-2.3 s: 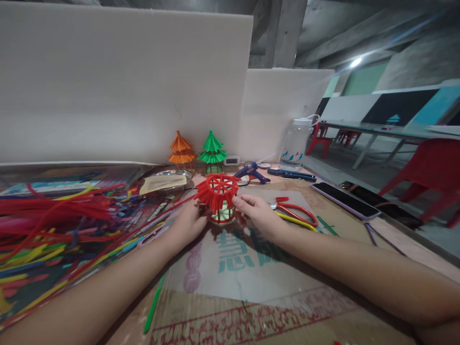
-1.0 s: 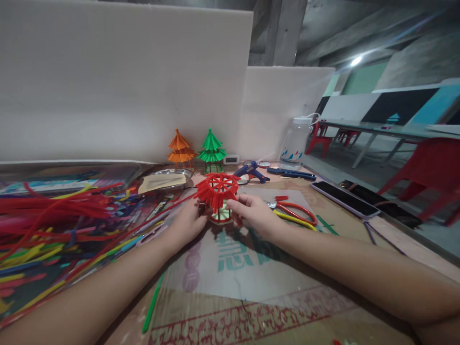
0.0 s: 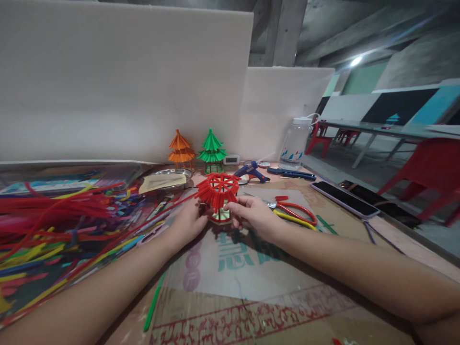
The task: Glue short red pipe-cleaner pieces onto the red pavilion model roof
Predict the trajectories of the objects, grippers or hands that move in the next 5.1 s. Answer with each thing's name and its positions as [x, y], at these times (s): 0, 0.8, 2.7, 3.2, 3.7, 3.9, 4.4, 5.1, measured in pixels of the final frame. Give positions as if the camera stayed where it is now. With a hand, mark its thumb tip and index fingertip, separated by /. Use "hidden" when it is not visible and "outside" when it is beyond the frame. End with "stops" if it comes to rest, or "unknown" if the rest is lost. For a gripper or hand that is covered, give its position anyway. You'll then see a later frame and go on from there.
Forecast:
red pipe-cleaner pavilion model: [218, 197] [218, 197] [220, 197] [220, 197] [220, 197] [219, 197] [211, 189] [211, 190]
blue hot glue gun: [251, 172] [251, 172] [251, 172] [250, 170] [250, 169] [258, 163] [261, 207] [257, 207]
left hand: [211, 212]/[219, 203] [212, 211]/[218, 203] [212, 211]/[216, 207] [212, 211]/[217, 204] [211, 212]/[215, 207] [210, 211]/[217, 202] [207, 202]/[209, 188] [210, 201]/[209, 188]

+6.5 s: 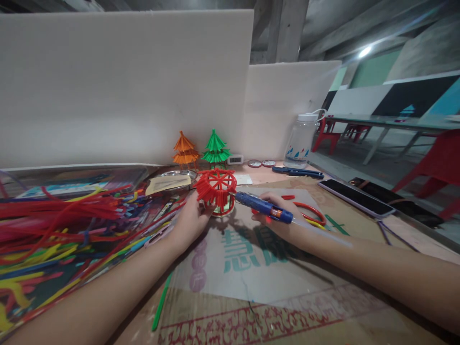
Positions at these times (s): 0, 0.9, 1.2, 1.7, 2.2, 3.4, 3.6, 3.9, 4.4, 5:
blue hot glue gun: [264, 207] [265, 208] [263, 207] [264, 207] [265, 207] [263, 212] [274, 201] [269, 164] [253, 168] [257, 169]
left hand: [216, 203]/[215, 189] [215, 203]/[214, 189] [216, 203]/[215, 189] [216, 203]/[215, 188] [217, 203]/[215, 189] [217, 202]/[215, 187] [217, 203]/[215, 189] [217, 204]/[218, 194] [217, 206]/[218, 196] [216, 206]/[217, 198]
right hand: [253, 215]/[254, 206] [254, 215]/[254, 206] [253, 216]/[254, 209] [254, 215]/[255, 207] [254, 214]/[255, 205] [253, 219]/[255, 210] [260, 209]/[264, 201] [262, 169]/[262, 179] [254, 175]/[255, 176] [258, 207]/[248, 211]

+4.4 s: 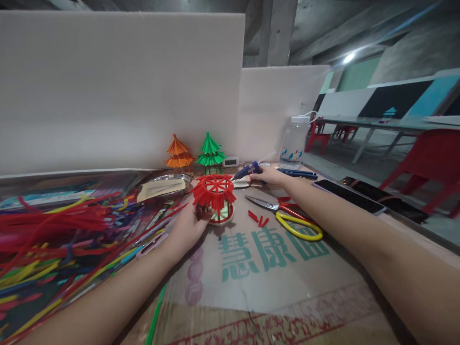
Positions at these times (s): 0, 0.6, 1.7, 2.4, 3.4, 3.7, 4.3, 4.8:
short red pipe-cleaner piece: [253, 216] [253, 216] [251, 208] [236, 198] [237, 201] [237, 200] [233, 200] hidden
right hand: [249, 178]/[251, 178] [255, 210]/[245, 214] [258, 205]/[259, 211] [242, 207]/[250, 215] [241, 212]/[245, 220] [239, 210]/[244, 218] [233, 206]/[236, 212] [230, 214]/[232, 219]

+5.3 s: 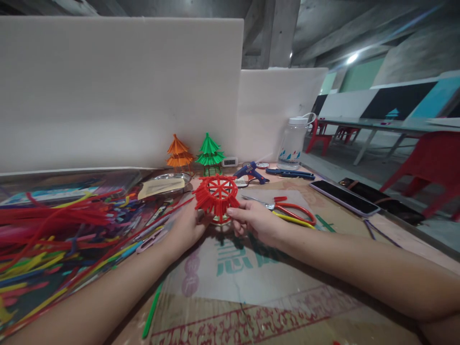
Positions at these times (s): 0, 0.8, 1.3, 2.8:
right hand: [224, 211]/[229, 217] [232, 209]/[224, 192] [226, 212]/[223, 190] [235, 211]/[232, 213]

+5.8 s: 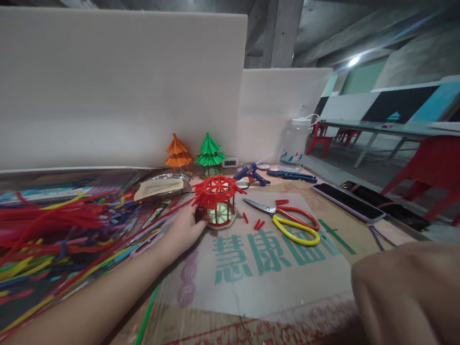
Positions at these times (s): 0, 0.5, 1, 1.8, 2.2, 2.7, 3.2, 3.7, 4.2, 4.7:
red pipe-cleaner pavilion model: [218, 199] [217, 199] [217, 198] [212, 193] stops
blue hot glue gun: [250, 174] [250, 174] [250, 173] [279, 181] [269, 202] [265, 207] stops
left hand: [210, 215]/[213, 207] [212, 219]/[216, 208] [215, 219]/[217, 208] [204, 210]/[204, 195] [202, 209]/[200, 193] unknown

